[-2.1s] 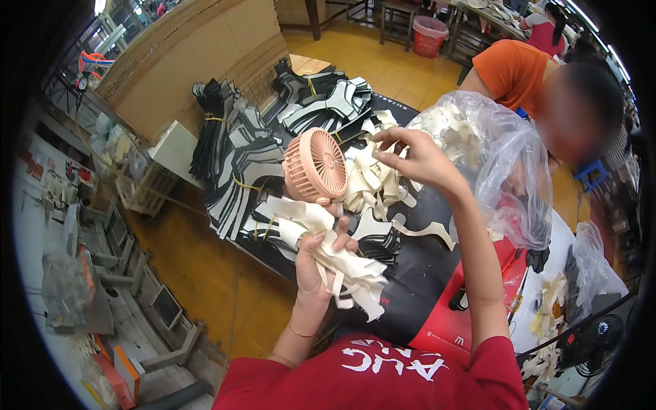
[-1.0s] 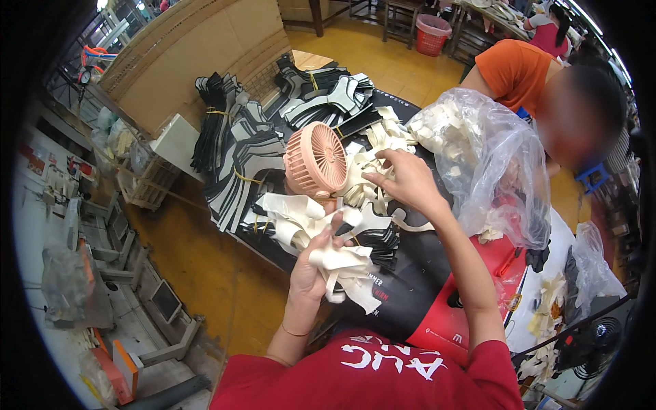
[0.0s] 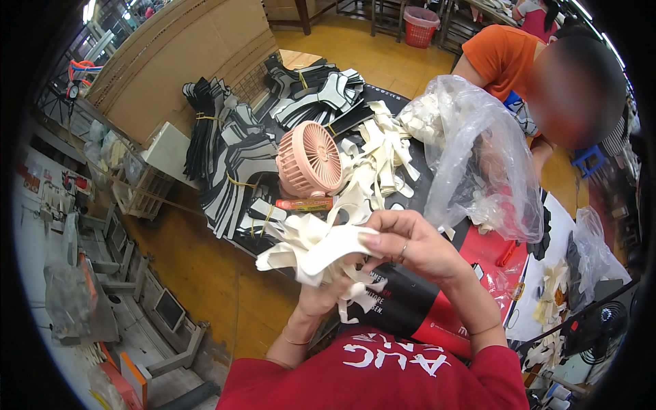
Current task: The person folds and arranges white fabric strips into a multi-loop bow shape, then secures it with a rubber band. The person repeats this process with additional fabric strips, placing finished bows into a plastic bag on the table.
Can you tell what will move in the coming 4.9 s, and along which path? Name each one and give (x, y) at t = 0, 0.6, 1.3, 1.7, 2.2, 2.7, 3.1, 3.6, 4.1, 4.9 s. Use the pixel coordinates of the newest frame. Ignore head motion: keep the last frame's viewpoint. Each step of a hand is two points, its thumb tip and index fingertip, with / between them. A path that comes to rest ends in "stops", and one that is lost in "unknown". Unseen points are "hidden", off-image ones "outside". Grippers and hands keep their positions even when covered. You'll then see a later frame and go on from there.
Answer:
bundle of white fabric strips: (320, 264) (328, 265) (356, 275) (404, 281) (403, 296) (419, 300) (438, 308) (444, 311) (442, 312) (433, 311)
yellow rubber band: hidden hidden hidden hidden (508, 284) (522, 290) (495, 316) (495, 329) hidden hidden
left hand: (343, 268)/(334, 222) (334, 263)/(344, 265) (343, 253)/(369, 261) (403, 275)/(421, 272) (412, 295)/(421, 283) (427, 292)/(430, 294) (444, 291)/(448, 302) (451, 295)/(459, 306) (449, 284)/(454, 306) (441, 292)/(444, 305)
right hand: (366, 239)/(356, 251) (396, 188)/(399, 183) (485, 289)/(490, 280) (504, 313)/(508, 318) (517, 285)/(516, 290) (532, 288)/(532, 286) (499, 315)/(503, 308) (494, 327)/(496, 324) (555, 362)/(569, 348) (562, 348)/(565, 340)

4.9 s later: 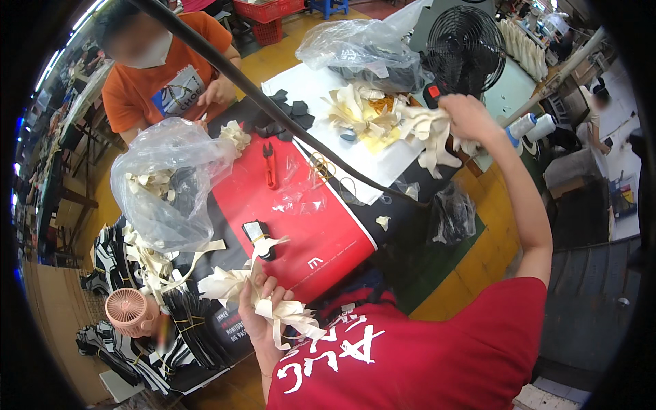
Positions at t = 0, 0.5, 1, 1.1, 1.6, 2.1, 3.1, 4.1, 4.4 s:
bundle of white fabric strips: (258, 295) (258, 301) (258, 305) (257, 304) (263, 293) (233, 294) (237, 305) (218, 325) (183, 341)
stack of cream fabric strips: (433, 131) (392, 106) (170, 300) (164, 283) (132, 238) (230, 277) hidden hidden hidden
yellow rubber band: hidden hidden hidden hidden hidden hidden hidden (290, 299) (252, 319)
left hand: (244, 279)/(258, 282) (251, 278)/(267, 286) (243, 288)/(256, 283) (247, 287)/(258, 283) (251, 280)/(270, 276) (246, 286)/(261, 256) (270, 304)/(259, 267) (247, 321)/(234, 303) (196, 317)/(170, 304)
right hand: (454, 117)/(445, 109) (438, 88)/(425, 72) (154, 273)/(141, 266) (152, 277)/(150, 270) (143, 234)/(141, 226) (252, 288)/(215, 263) (283, 286)/(245, 268) (275, 325)/(254, 289) (284, 339)/(264, 338)

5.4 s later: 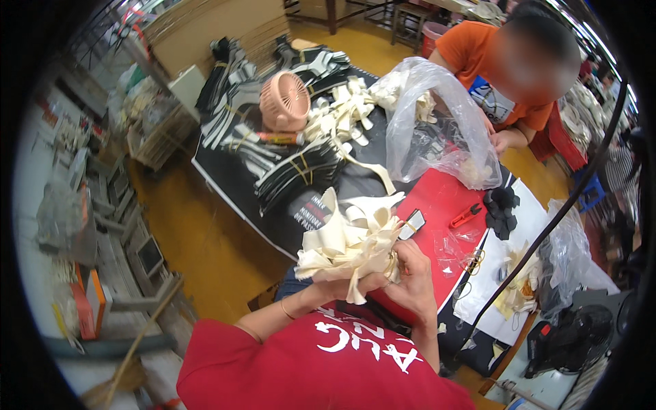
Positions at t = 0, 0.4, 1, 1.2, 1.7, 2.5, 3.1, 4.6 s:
bundle of white fabric strips: (354, 244) (365, 250) (376, 212) (345, 203) (361, 225) (342, 202) stops
yellow rubber band: (395, 256) (400, 232) (405, 202) hidden hidden hidden hidden hidden
left hand: (386, 279)/(389, 249) (358, 282)/(352, 254) (337, 268)/(327, 267) (338, 250)/(323, 232) (259, 99)/(294, 123) (277, 94)/(326, 124) (307, 143)/(320, 136) (345, 123)/(336, 108)
right hand: (371, 277)/(385, 249) (372, 271)/(371, 251) (373, 240)/(376, 219) (357, 227)/(355, 210) (368, 240)/(393, 212) (286, 194)/(290, 193) (344, 170)/(346, 170) (349, 109)/(355, 116)

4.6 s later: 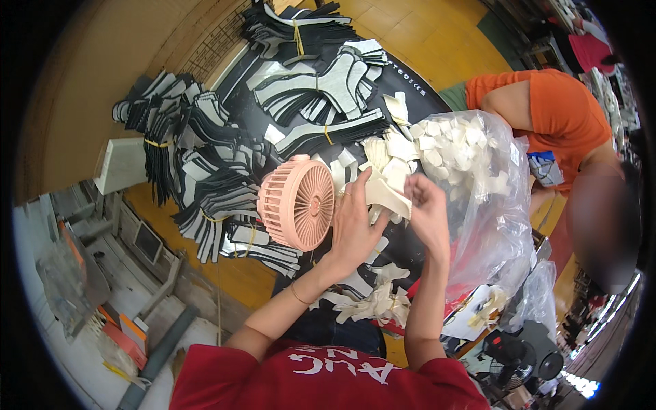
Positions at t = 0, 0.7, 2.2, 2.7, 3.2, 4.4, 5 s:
large bunch of white fabric strips: (387, 174) (383, 183) (378, 169) (395, 191) (385, 195) (402, 216) (404, 199)
left hand: (382, 210)/(371, 181) (378, 227)/(367, 207) (365, 185)/(358, 173) (375, 197)/(365, 190) (379, 206)/(359, 186) (379, 223)/(383, 210) (382, 197)/(380, 177)
right hand: (390, 191)/(394, 191) (386, 211)/(391, 204) (393, 184)/(404, 180) (421, 207)/(420, 196) (405, 215)/(396, 204) (426, 226)/(411, 211) (414, 216)/(409, 204)

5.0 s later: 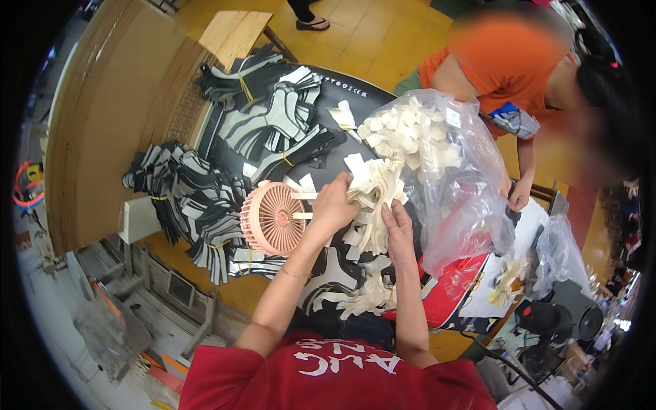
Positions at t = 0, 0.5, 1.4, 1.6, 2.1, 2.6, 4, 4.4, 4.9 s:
large bunch of white fabric strips: (374, 195) (386, 199) (469, 345) (429, 334) (313, 285) (273, 288) (281, 273) (235, 282) (270, 256)
white fabric strip: hidden hidden hidden hidden hidden hidden hidden (328, 270) (392, 264)
left hand: (353, 198)/(347, 181) (355, 237)/(356, 230) (303, 193)/(306, 192) (336, 252)/(336, 237) (254, 266)/(277, 258) (262, 317)/(300, 263) (304, 294)/(306, 258) (224, 296)/(225, 265) (280, 259)/(293, 240)
right hand: (384, 208)/(379, 198) (376, 231)/(372, 218) (450, 361)/(465, 337) (394, 367)/(407, 336) (311, 313)/(313, 296) (279, 318)/(258, 295) (381, 269)/(380, 228) (337, 297)/(329, 269) (396, 281)/(399, 268)

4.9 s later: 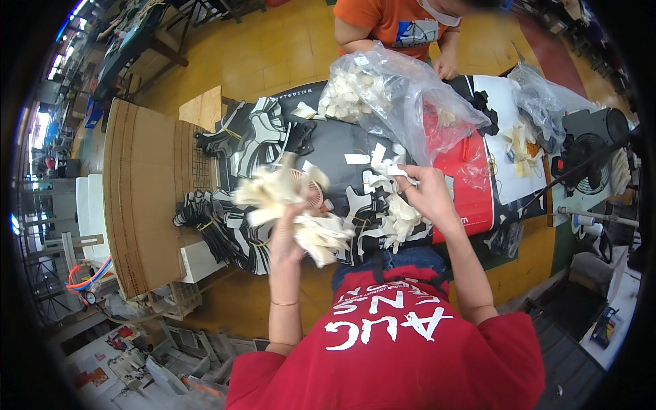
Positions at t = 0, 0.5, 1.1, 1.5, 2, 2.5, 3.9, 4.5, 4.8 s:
large bunch of white fabric strips: (297, 210) (340, 212) (310, 221) (302, 206) (346, 202) (318, 223) (420, 218) (404, 209) (426, 206)
white fabric strip: (387, 169) (357, 185) hidden hidden hidden hidden hidden hidden hidden
white fabric strip: hidden hidden (376, 182) (376, 172) (356, 181) hidden hidden hidden hidden
yellow rubber band: hidden hidden hidden hidden hidden hidden (492, 167) (464, 205) hidden
left hand: (303, 204)/(309, 193) (339, 209)/(355, 193) (300, 232)/(317, 206) (314, 215)/(315, 192) (366, 213)/(369, 190) (318, 227)/(334, 200) (421, 222)/(429, 214) (418, 212)/(421, 214) (436, 217)/(436, 203)
right hand: (399, 179)/(396, 171) (370, 226)/(352, 208) (395, 179)/(389, 170) (407, 174)/(410, 168) (380, 199)/(374, 190) (419, 193)/(421, 180) (494, 167)/(495, 166) (463, 192)/(462, 189) (459, 214)/(441, 180)

